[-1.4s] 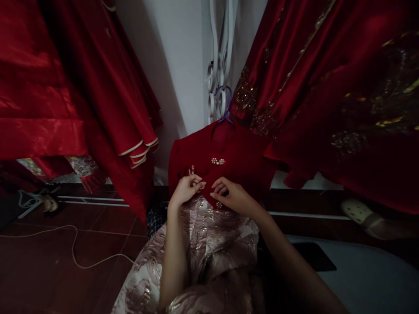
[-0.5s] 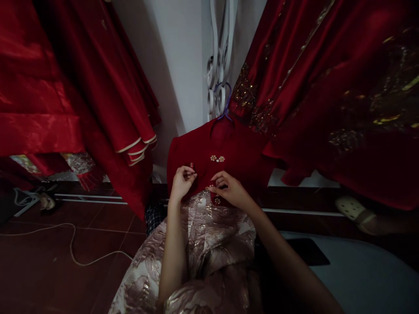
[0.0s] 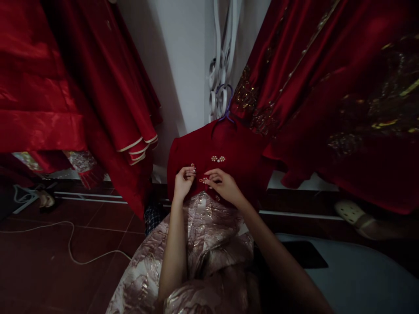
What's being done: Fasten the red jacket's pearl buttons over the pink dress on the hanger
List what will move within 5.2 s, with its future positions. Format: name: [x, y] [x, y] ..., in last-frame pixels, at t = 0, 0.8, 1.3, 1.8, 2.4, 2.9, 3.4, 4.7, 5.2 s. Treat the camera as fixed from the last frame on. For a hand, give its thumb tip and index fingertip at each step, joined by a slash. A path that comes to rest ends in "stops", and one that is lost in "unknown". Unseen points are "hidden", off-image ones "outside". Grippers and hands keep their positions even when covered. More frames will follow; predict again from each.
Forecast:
left hand: [195, 176]/[195, 171] [195, 174]/[194, 171] [191, 185]/[192, 181] [193, 193]/[191, 189] [210, 191]/[210, 189] [212, 194]/[209, 191] stops
right hand: [207, 182]/[206, 176] [200, 169]/[200, 166] [213, 196]/[214, 190] [212, 200]/[214, 194] [216, 187]/[216, 185] [214, 188]/[211, 184] [215, 188]/[211, 184] [215, 194]/[213, 189] [213, 190]/[212, 187]

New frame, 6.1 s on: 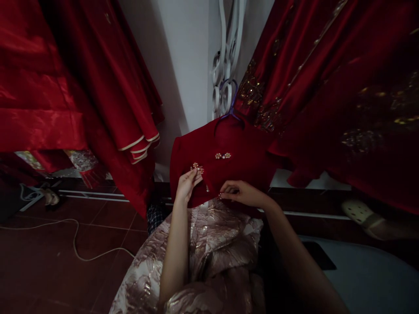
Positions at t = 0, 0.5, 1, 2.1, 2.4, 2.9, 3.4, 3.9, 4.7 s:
red jacket with pearl buttons: [224, 159] [224, 159] [227, 162] [226, 151] [227, 142] [214, 164] [193, 176] stops
pink brocade dress: [205, 250] [205, 250] [205, 250] [205, 250] [205, 250] [210, 237] [211, 238] [208, 237] [212, 238]
left hand: [198, 170]/[201, 170] [202, 171]/[202, 169] [226, 161]/[225, 157] [194, 143]/[191, 128] [178, 142]/[181, 134] [182, 168]/[183, 163] [192, 138]/[193, 141] [209, 164]/[209, 167] [235, 176]/[234, 178]
right hand: [223, 197]/[221, 195] [222, 200]/[219, 198] [228, 209]/[226, 206] [230, 136]/[250, 135] [251, 134]/[260, 144] [278, 139]/[275, 143] [278, 137]/[276, 137] [267, 169]/[266, 169] [296, 150]/[297, 151]

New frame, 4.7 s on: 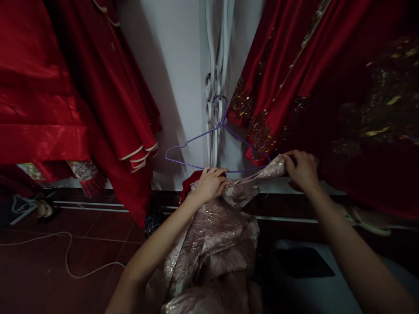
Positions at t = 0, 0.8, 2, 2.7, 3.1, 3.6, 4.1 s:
red jacket with pearl buttons: [191, 182] [191, 182] [191, 182] [191, 182] [191, 182] [178, 188] [200, 162]
left hand: [229, 183]/[228, 185] [227, 183]/[226, 184] [174, 155]/[175, 156] [177, 153]/[178, 154] [179, 164]/[179, 162] [171, 176]/[170, 176] [202, 132]/[200, 135]
right hand: [284, 158]/[285, 158] [289, 158]/[289, 158] [262, 141]/[261, 145] [259, 141]/[258, 147] [258, 141]/[258, 149] [255, 142]/[255, 149] [254, 147]/[253, 151]

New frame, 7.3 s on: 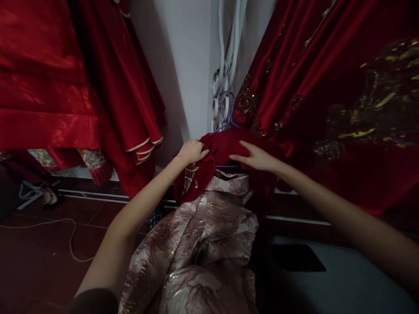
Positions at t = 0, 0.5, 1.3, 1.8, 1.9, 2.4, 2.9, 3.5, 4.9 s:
left hand: [209, 151]/[202, 151] [219, 161]/[217, 157] [221, 169]/[220, 167] [226, 169]/[225, 168] [227, 169]/[226, 169] [229, 170]/[228, 169] [225, 168]/[228, 166] [225, 165]/[230, 164] [194, 176]/[197, 171]
right hand: [232, 157]/[236, 152] [234, 160]/[236, 154] [228, 169]/[227, 164] [229, 166]/[227, 161] [229, 166]/[228, 160] [230, 168]/[229, 160] [227, 179]/[231, 159] [247, 180]/[242, 174] [205, 174]/[201, 170]

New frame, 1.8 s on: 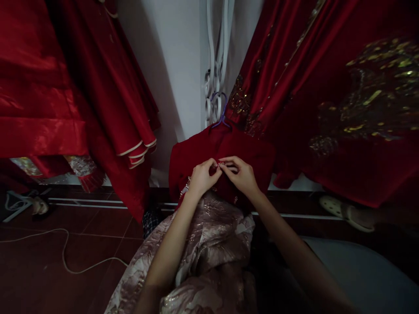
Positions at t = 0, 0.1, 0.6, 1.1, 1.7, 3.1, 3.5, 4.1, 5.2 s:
left hand: [220, 169]/[219, 168] [221, 169]/[220, 169] [223, 170]/[223, 169] [219, 168]/[222, 166] [219, 165]/[224, 163] [189, 177]/[192, 172] [194, 176]/[193, 171] [195, 176]/[194, 172] [192, 196]/[189, 190]
right hand: [223, 167]/[221, 161] [223, 166]/[222, 160] [224, 168]/[223, 159] [222, 180]/[225, 159] [242, 179]/[237, 173] [200, 175]/[196, 171] [198, 173]/[196, 169] [199, 174]/[195, 169] [214, 191]/[211, 189]

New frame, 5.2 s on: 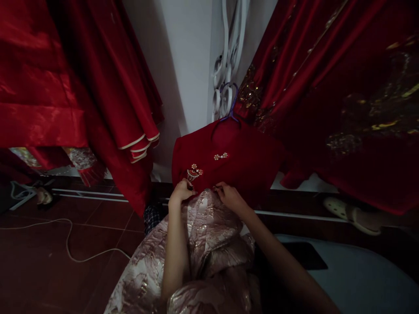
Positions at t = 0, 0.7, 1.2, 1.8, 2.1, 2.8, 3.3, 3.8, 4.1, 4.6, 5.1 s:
left hand: [195, 194]/[192, 188] [197, 187]/[195, 185] [194, 188]/[194, 184] [207, 194]/[208, 191] [208, 195]/[209, 193] [210, 196]/[209, 194] [209, 196]/[209, 195] [211, 197]/[208, 194] [209, 200]/[206, 193] [213, 198]/[208, 194] [213, 196]/[210, 193]
right hand: [219, 190]/[216, 188] [217, 194]/[215, 190] [217, 190]/[220, 189] [222, 182]/[227, 181] [216, 191]/[217, 189] [213, 190]/[211, 187] [212, 191]/[210, 188] [213, 192]/[210, 186] [217, 197]/[212, 187] [221, 193]/[218, 188] [218, 193]/[215, 188]

